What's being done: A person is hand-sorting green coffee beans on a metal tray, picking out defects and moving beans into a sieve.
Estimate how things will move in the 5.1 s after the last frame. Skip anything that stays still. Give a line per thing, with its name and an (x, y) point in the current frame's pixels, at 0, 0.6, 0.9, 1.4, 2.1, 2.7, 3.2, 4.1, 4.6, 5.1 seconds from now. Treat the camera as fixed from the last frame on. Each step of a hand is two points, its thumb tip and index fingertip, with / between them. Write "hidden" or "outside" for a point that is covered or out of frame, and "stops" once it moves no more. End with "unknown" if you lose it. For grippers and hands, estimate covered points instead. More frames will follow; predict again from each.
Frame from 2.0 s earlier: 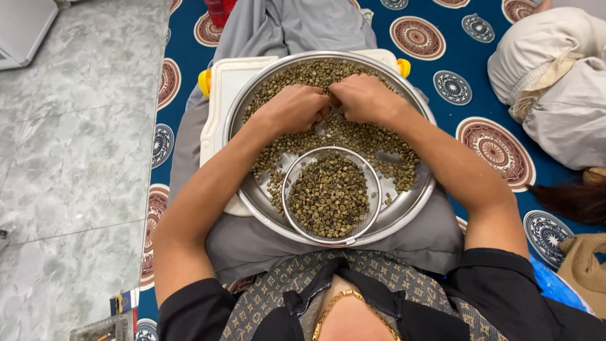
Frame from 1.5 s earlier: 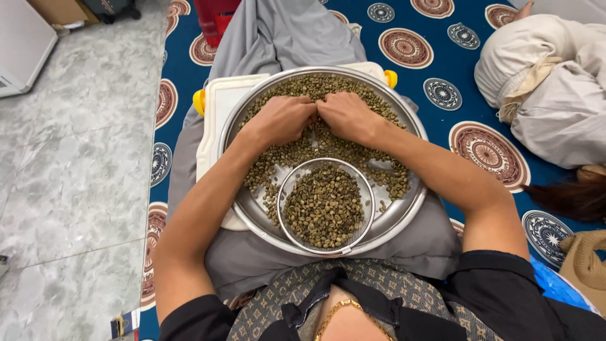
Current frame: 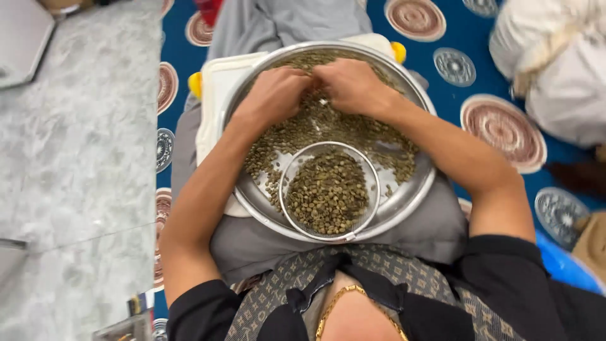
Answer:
loose green coffee beans: (328, 116) (333, 122) (335, 124) stops
left hand: (293, 90)/(311, 85) (317, 95)/(317, 94) (331, 128)/(335, 112) (320, 103)/(320, 103) (313, 91)/(315, 95) (312, 99)/(309, 105) (316, 104)/(314, 102) (330, 110)/(328, 109) (313, 94)/(316, 96) (310, 97)/(310, 96)
right hand: (330, 88)/(324, 84) (355, 99)/(355, 95) (339, 122)/(343, 106) (345, 102)/(349, 99) (325, 120)/(329, 117) (341, 97)/(338, 96) (334, 100)/(336, 93) (350, 89)/(345, 84) (335, 106)/(334, 102) (328, 110)/(333, 107)

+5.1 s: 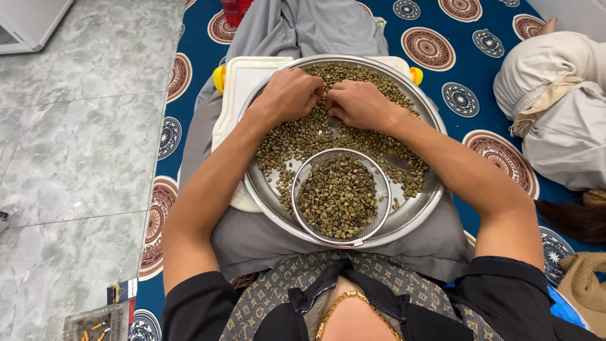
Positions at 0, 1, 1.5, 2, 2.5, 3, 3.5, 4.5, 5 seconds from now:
left hand: (312, 96)/(311, 96) (323, 109)/(319, 101) (318, 95)/(320, 93) (317, 100)/(320, 90) (316, 99)/(319, 89) (318, 99)/(318, 93) (317, 100)/(320, 92) (310, 95)/(315, 92) (298, 136)/(298, 112)
right hand: (329, 109)/(334, 107) (332, 120)/(340, 105) (340, 98)/(344, 96) (338, 96)/(338, 95) (340, 121)/(338, 117) (364, 96)/(362, 94) (355, 92)/(355, 91) (349, 88)/(344, 83) (326, 111)/(322, 103)

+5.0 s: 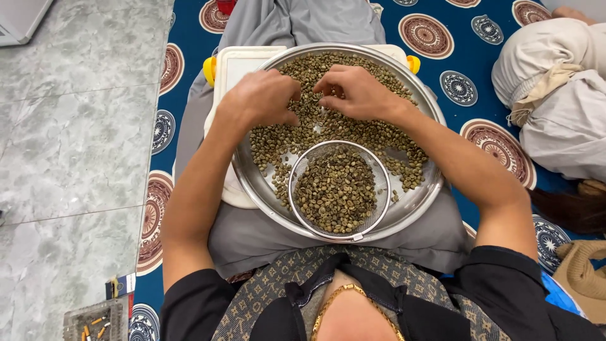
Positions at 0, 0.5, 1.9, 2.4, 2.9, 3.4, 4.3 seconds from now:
left hand: (294, 128)/(294, 104) (314, 91)/(309, 91) (304, 88)/(309, 91) (309, 101)/(313, 97) (316, 110)/(321, 104) (314, 103)/(310, 103) (301, 81)/(303, 83)
right hand: (323, 102)/(319, 94) (328, 91)/(332, 86) (334, 89)/(336, 88) (354, 117)/(340, 107) (355, 115)/(350, 114) (351, 113)/(354, 112) (332, 113)/(327, 113)

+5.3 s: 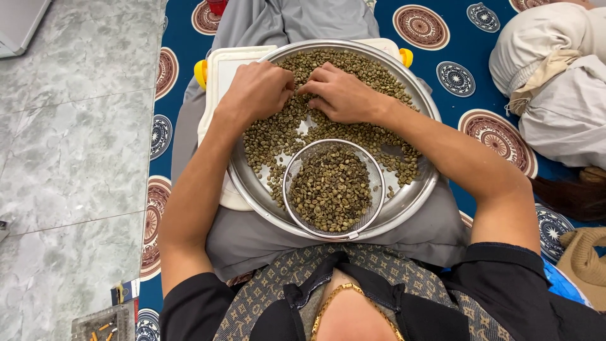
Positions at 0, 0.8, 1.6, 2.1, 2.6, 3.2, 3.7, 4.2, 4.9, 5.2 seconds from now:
left hand: (282, 92)/(286, 90) (296, 98)/(292, 99) (274, 98)/(280, 95) (292, 98)/(291, 95) (328, 135)/(336, 132) (306, 106)/(303, 106) (300, 93)/(297, 93) (303, 94)/(296, 92) (299, 86)/(299, 86) (327, 130)/(333, 130)
right hand: (309, 104)/(300, 91) (314, 98)/(319, 93) (299, 114)/(296, 103) (318, 88)/(322, 84) (331, 86)/(329, 81) (324, 80)/(327, 73) (315, 97)/(316, 91) (324, 94)/(321, 87) (316, 101)/(318, 97) (323, 87)/(324, 88)

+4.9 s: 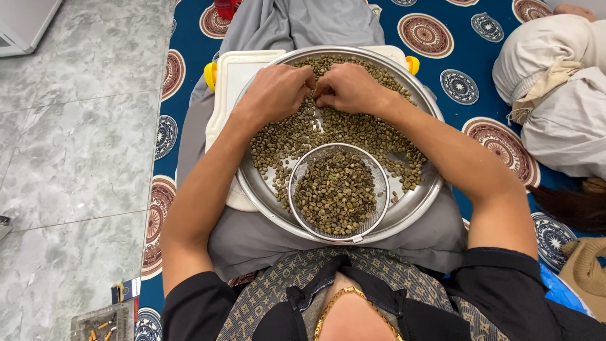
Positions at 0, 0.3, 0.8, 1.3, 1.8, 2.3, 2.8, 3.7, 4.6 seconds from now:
left hand: (303, 88)/(304, 88) (331, 131)/(336, 132) (333, 150)/(341, 140) (299, 108)/(298, 96) (307, 88)/(303, 86) (315, 85)/(309, 92) (296, 111)/(307, 101) (293, 95)/(298, 93) (309, 103)/(307, 101)
right hand: (319, 103)/(322, 99) (327, 89)/(328, 90) (325, 91)/(327, 92) (304, 103)/(305, 84) (319, 78)/(324, 79) (320, 78)/(321, 77) (323, 80)/(322, 80) (320, 84)/(315, 87) (321, 99)/(316, 99)

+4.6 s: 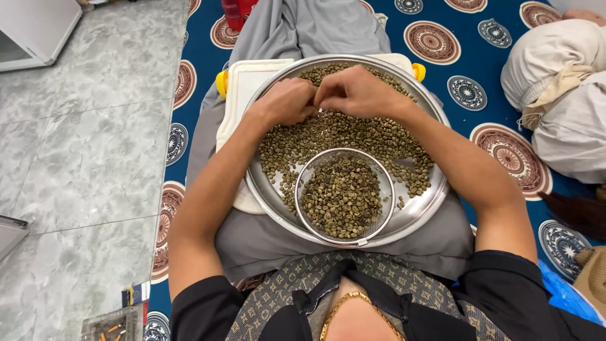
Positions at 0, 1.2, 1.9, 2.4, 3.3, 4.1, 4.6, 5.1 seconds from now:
left hand: (314, 110)/(312, 108) (305, 94)/(310, 90) (314, 110)/(315, 112) (317, 112)/(322, 114) (312, 104)/(309, 106) (320, 120)/(319, 119) (318, 119)/(314, 121) (331, 135)/(334, 134)
right hand: (325, 105)/(320, 106) (334, 104)/(329, 101) (336, 104)/(342, 102) (340, 106)/(339, 105) (332, 110)/(334, 108) (337, 107)/(336, 104) (325, 110)/(330, 107) (327, 105)/(329, 101)

